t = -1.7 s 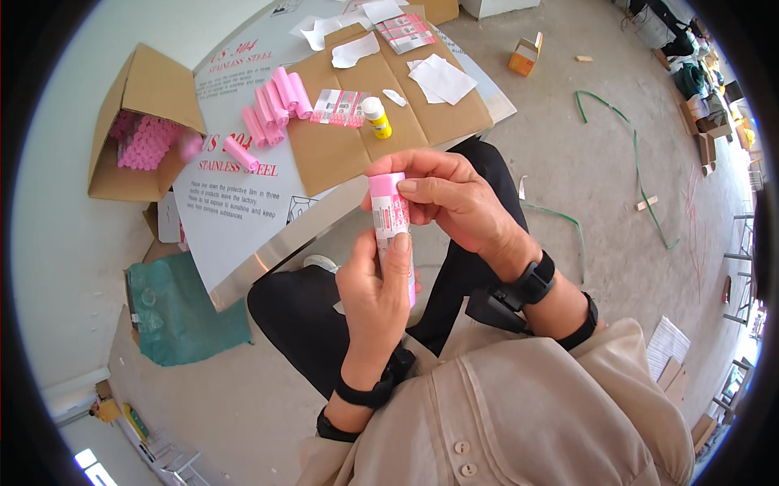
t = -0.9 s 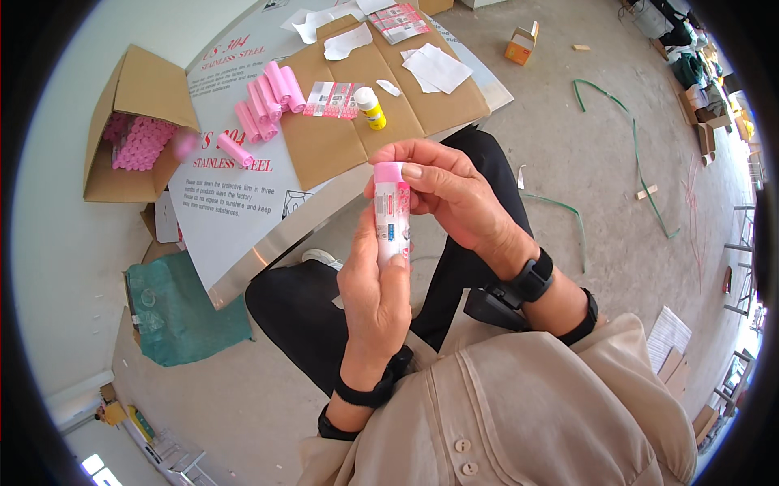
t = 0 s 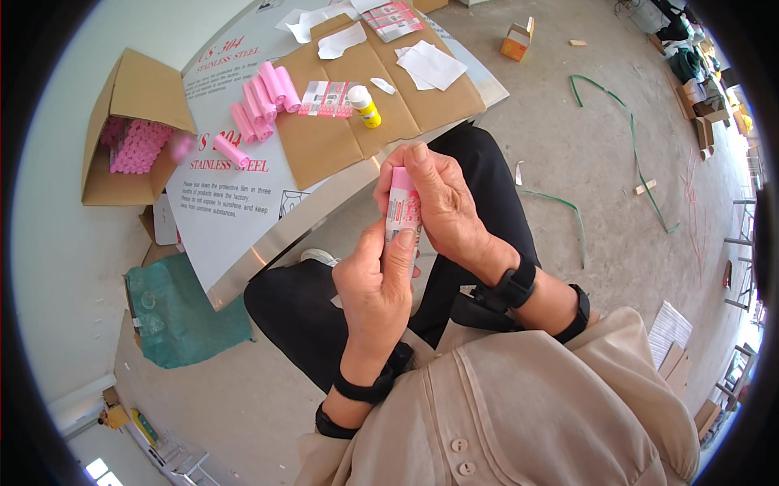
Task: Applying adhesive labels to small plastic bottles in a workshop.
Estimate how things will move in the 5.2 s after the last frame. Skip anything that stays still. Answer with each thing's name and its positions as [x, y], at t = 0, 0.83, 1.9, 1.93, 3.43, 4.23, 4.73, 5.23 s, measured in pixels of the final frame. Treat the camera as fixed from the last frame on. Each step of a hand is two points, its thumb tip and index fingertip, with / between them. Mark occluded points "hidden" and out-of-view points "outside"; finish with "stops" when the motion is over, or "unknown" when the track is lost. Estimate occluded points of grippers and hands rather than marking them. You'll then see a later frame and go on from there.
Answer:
pink roll with printed label: [402, 224] [398, 224] [338, 219] [338, 219] [364, 225] [387, 246] [391, 254] [394, 253]
left hand: [404, 229]/[405, 221] [386, 228]/[396, 208] [345, 226]/[270, 188] [344, 226]/[272, 188] [318, 214]/[307, 204] [380, 245]/[380, 240] [381, 252]/[386, 241] [382, 254]/[390, 241]
right hand: [417, 141]/[384, 184] [431, 126]/[378, 163] [386, 235]/[375, 231] [386, 235]/[375, 231] [408, 182]/[387, 210] [386, 167]/[396, 221] [388, 165]/[397, 225] [396, 158]/[400, 222]

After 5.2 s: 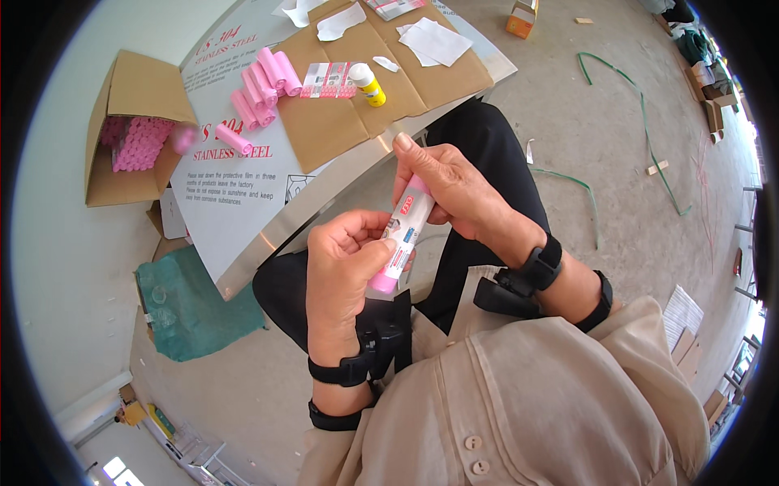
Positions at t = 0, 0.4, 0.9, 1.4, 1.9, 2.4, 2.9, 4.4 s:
pink roll with printed label: [403, 233] [400, 234] [403, 225] [405, 228] [384, 212] [378, 206] [382, 192] [394, 204]
left hand: [390, 235]/[398, 222] [394, 225]/[397, 221] [377, 241]/[392, 224] [392, 224]/[397, 230] [303, 210]/[350, 204] [308, 198]/[339, 194] [372, 194]/[361, 189] [383, 216]/[384, 209]
right hand: [401, 133]/[408, 200] [394, 138]/[403, 203] [404, 125]/[408, 195] [397, 134]/[406, 199] [417, 137]/[405, 187] [412, 148]/[396, 194] [413, 137]/[400, 190] [397, 130]/[402, 197]

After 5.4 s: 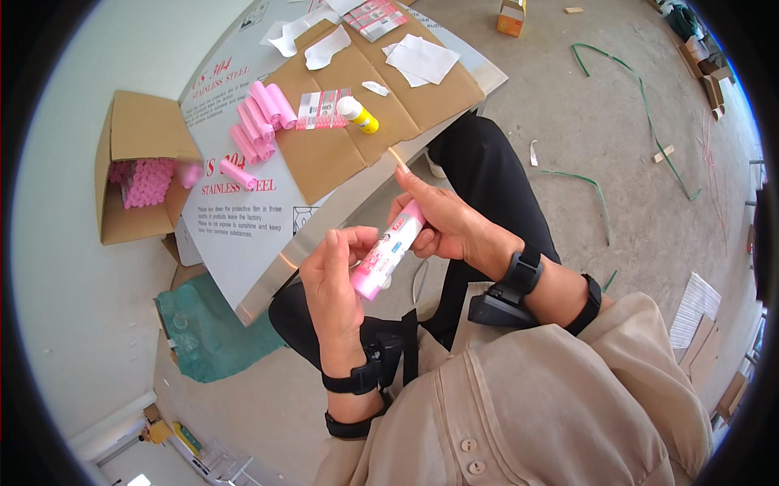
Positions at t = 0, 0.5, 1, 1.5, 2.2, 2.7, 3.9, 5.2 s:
pink roll with printed label: [388, 250] [389, 247] [384, 236] [275, 232] [205, 166] [208, 172] stops
left hand: [338, 230]/[371, 236] [404, 269]/[394, 232] [399, 264]/[379, 230] [268, 237]/[274, 225] [221, 175]/[209, 174] [242, 217]/[239, 215] [397, 221]/[388, 208] [259, 323]/[256, 319]
right hand: [403, 161]/[401, 225] [405, 161]/[400, 222] [409, 158]/[399, 213] [369, 185]/[351, 206] [420, 157]/[414, 174] [448, 131]/[445, 141] [405, 173]/[423, 192] [370, 208]/[385, 223]

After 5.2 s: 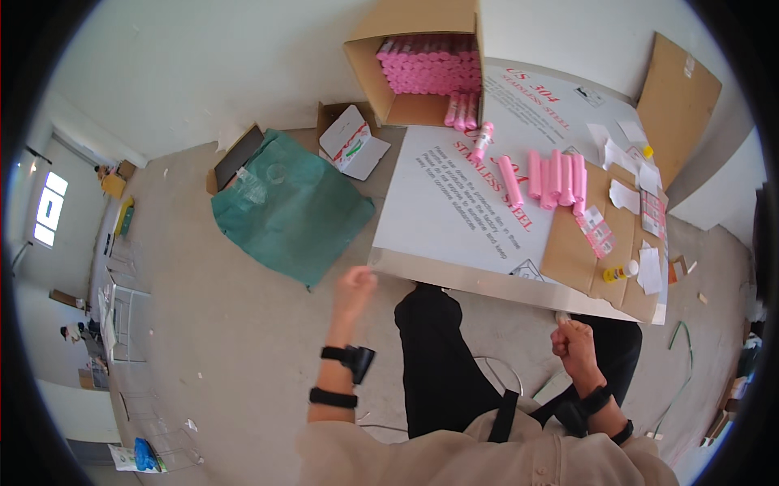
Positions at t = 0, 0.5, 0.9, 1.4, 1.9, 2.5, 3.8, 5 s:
green woven sack: [290, 207] [290, 207] [281, 206] [305, 215] [342, 229] [308, 238] [332, 272] [377, 280]
left hand: [370, 277]/[369, 269] [250, 248]/[241, 255] [234, 243]/[237, 252] [303, 280]/[306, 291] [340, 300]/[348, 303] [321, 301]/[325, 302] [340, 291]/[321, 289] [391, 363]/[374, 359]
right hand: [563, 317]/[562, 335] [540, 315]/[538, 325] [521, 326]/[519, 333] [456, 320]/[458, 312] [347, 247]/[334, 230] [324, 241]/[332, 237] [396, 346]/[402, 335] [421, 305]/[418, 300]

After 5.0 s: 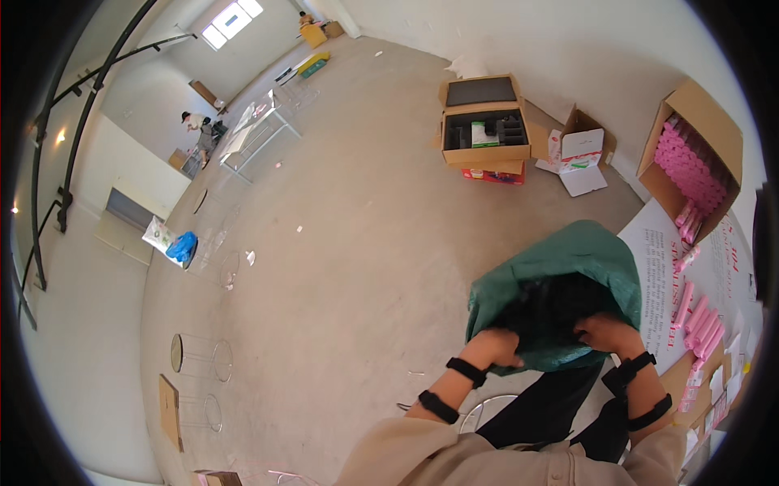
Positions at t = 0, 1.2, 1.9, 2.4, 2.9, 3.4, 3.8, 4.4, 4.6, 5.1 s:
green woven sack: [557, 292] [540, 270] [561, 291] [547, 291] [546, 289] [551, 289] [547, 286] [551, 284] [550, 286] [552, 298]
bunch of unlabeled pink rolls: hidden hidden [528, 287] hidden hidden hidden hidden hidden hidden [506, 323]
left hand: [522, 363]/[507, 348] [491, 264]/[486, 257] [517, 310]/[512, 306] [511, 306]/[502, 297] [515, 307]/[506, 298] [523, 294]/[514, 285] [515, 299]/[514, 293] [472, 264]/[473, 260] [453, 261]/[455, 257] [507, 304]/[509, 304]
right hand: [579, 338]/[577, 333] [516, 307]/[515, 306] [529, 274]/[526, 272] [523, 282]/[528, 278] [524, 279]/[531, 275] [532, 288]/[533, 289] unknown

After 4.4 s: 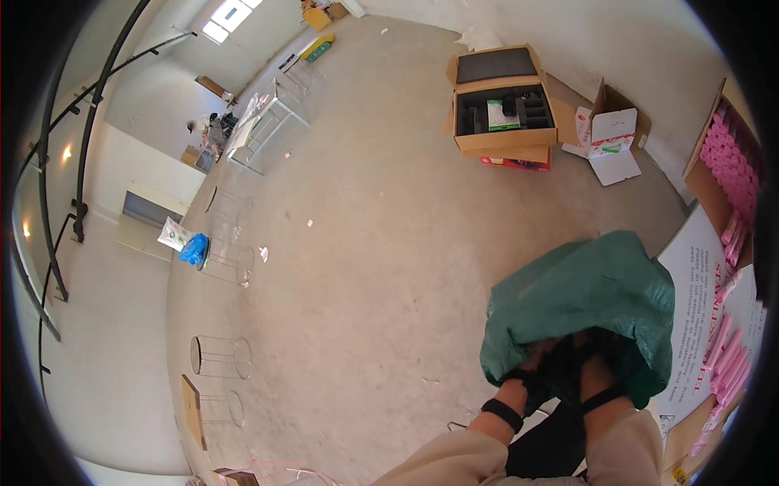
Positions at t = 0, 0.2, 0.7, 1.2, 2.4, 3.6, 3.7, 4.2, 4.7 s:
green woven sack: [579, 310] [578, 313] [579, 317] [579, 319] [576, 329] [582, 309] [583, 305] [620, 329] [643, 332]
bunch of unlabeled pink rolls: hidden hidden [525, 344] [529, 347] hidden [528, 315] [532, 314] [614, 347] [624, 369]
left hand: [489, 283]/[492, 276] [467, 279]/[469, 272] [528, 323]/[531, 322] [539, 327]/[542, 329] [521, 350]/[523, 336] [547, 285]/[537, 279] [557, 281]/[544, 274] [646, 321]/[642, 305] [643, 385]/[653, 371]

